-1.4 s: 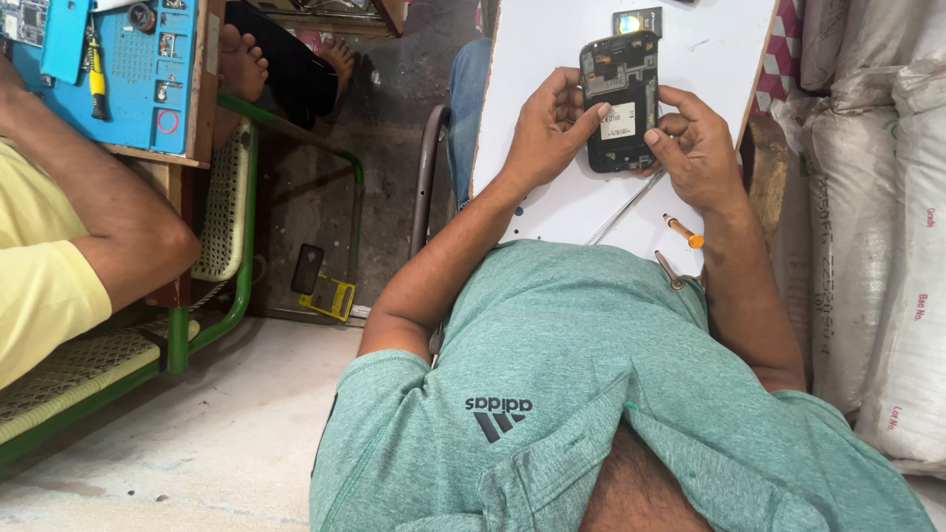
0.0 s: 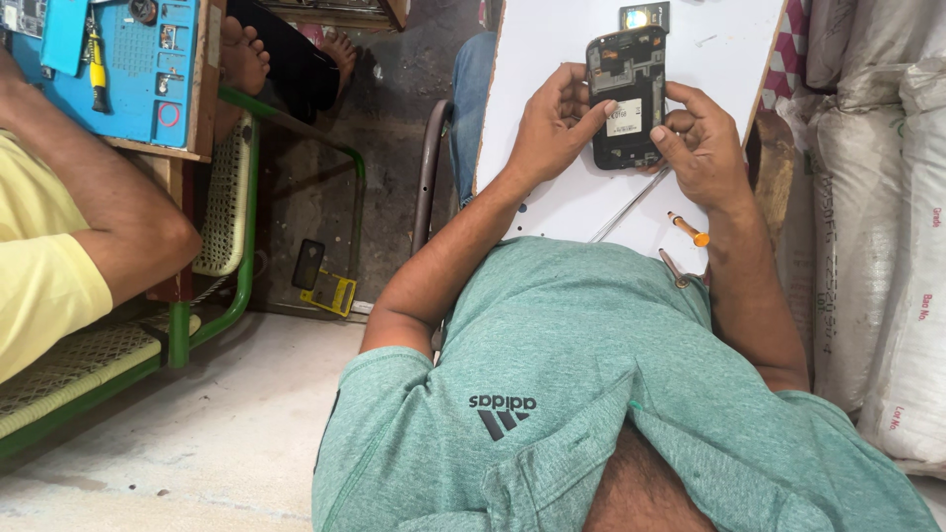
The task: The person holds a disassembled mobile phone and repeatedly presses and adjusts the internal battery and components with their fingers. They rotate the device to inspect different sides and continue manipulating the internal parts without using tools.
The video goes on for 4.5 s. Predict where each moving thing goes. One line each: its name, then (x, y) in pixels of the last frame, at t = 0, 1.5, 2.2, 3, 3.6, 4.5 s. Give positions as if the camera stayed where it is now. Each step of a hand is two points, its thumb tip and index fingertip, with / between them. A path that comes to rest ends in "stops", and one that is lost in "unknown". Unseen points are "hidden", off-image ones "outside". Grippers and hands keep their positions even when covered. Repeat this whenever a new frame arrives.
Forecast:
black disassembled smartphone with white label: (627, 99) (628, 105) (626, 113) stops
left hand: (611, 107)/(602, 83) (619, 118)/(603, 98) (620, 129)/(609, 77) stops

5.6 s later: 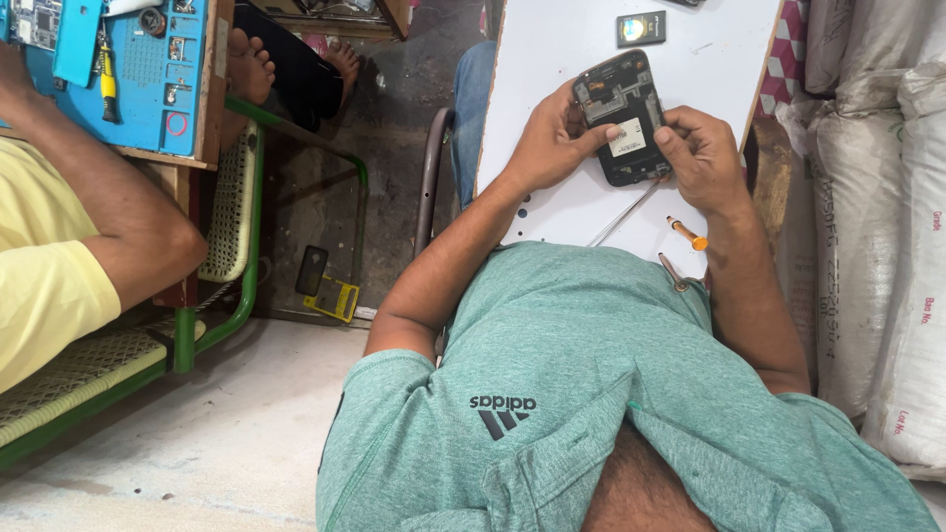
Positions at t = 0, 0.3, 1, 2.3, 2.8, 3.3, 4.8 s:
black disassembled smartphone with white label: (624, 118) (622, 119) (616, 114) (615, 115) (613, 114) (604, 111) (604, 138)
left hand: (614, 130)/(607, 88) (610, 130)/(604, 83) (611, 124)/(602, 84) (612, 125)/(602, 82) (610, 125)/(598, 83) (595, 108)/(598, 85) (606, 121)/(604, 120)
right hand: (660, 130)/(646, 132) (654, 132)/(649, 140) (644, 137)/(648, 110) (644, 126)/(647, 113) (642, 130)/(648, 112) (636, 135)/(639, 120) (635, 141)/(641, 138)

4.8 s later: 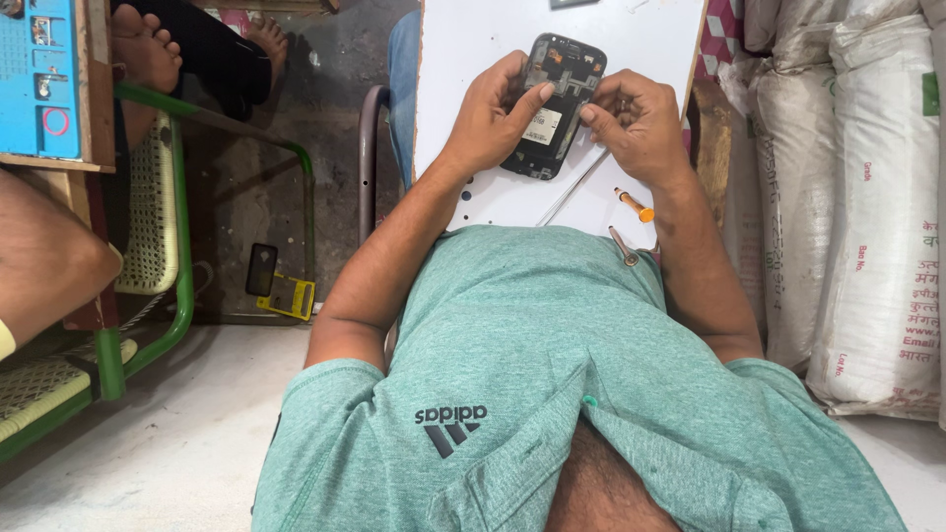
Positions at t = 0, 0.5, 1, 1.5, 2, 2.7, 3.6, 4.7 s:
black disassembled smartphone with white label: (550, 106) (550, 100) (549, 97) (554, 98) (554, 100) (556, 100) (550, 84) (555, 82)
left hand: (550, 88)/(549, 87) (548, 83)/(541, 83) (545, 79)/(545, 80) (547, 82)/(549, 76) (548, 85)/(550, 78) (550, 86)/(554, 81) (549, 84)/(545, 55) (544, 110)/(541, 53)

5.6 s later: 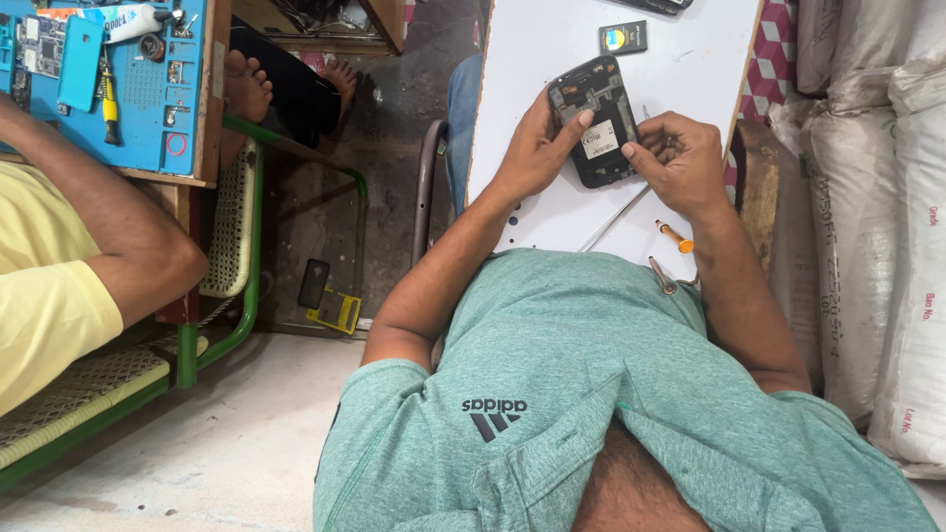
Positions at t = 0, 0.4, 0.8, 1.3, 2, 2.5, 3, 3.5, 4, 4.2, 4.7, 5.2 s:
black disassembled smartphone with white label: (596, 123) (593, 120) (594, 121) (596, 122) (596, 122) (595, 122) (594, 122) (595, 122) (593, 119) (593, 109) (616, 126) (616, 141)
left hand: (588, 117)/(588, 92) (583, 116)/(582, 91) (586, 117)/(586, 93) (587, 118)/(587, 93) (587, 118)/(587, 97) (585, 118)/(586, 93) (586, 117)/(586, 92) (587, 117)/(590, 97) (585, 120)/(586, 99) (582, 112)/(580, 86) (609, 171)/(586, 58) (610, 185)/(605, 90)
right hand: (626, 144)/(633, 138) (625, 145)/(632, 135) (624, 147)/(632, 135) (624, 146)/(632, 135) (624, 148)/(631, 137) (624, 146)/(631, 137) (622, 147)/(629, 137) (624, 146)/(632, 138) (628, 141)/(635, 125) (609, 158)/(634, 106) (605, 176)/(632, 105) (615, 189)/(624, 119)

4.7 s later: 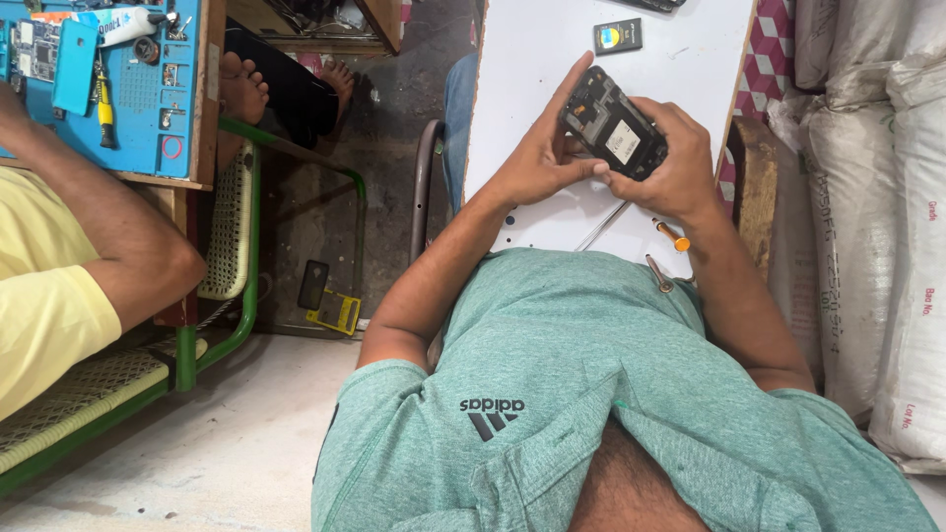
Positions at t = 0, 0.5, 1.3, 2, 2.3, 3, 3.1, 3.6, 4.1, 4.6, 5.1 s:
left hand: (606, 170)/(582, 56) (607, 183)/(600, 89) (599, 171)/(590, 81) stops

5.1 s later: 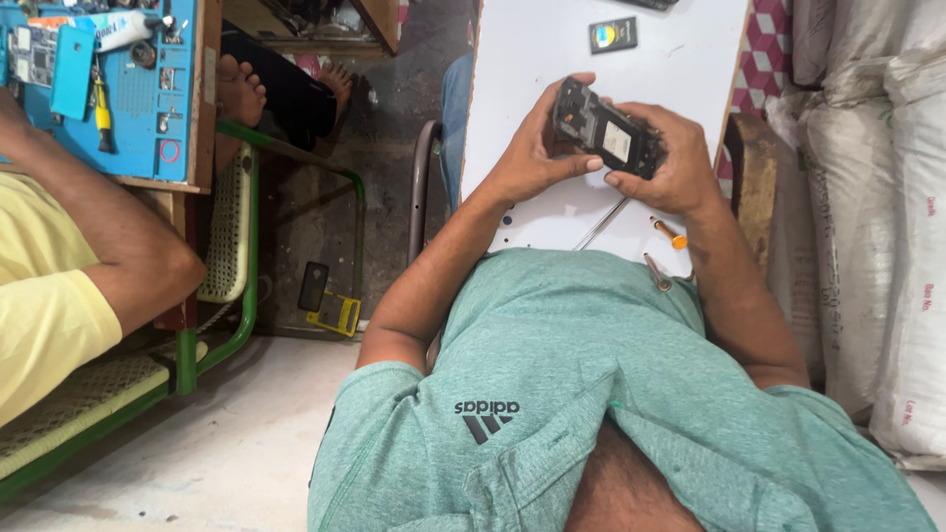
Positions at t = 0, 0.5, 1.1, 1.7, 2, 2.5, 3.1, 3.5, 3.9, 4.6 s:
left hand: (599, 168)/(586, 79) (599, 171)/(585, 81) (598, 169)/(585, 81) (598, 169)/(584, 81) (600, 170)/(586, 81) (599, 166)/(586, 81) (598, 165)/(588, 81) (601, 163)/(575, 68) (599, 157)/(578, 68) (581, 129)/(556, 55)

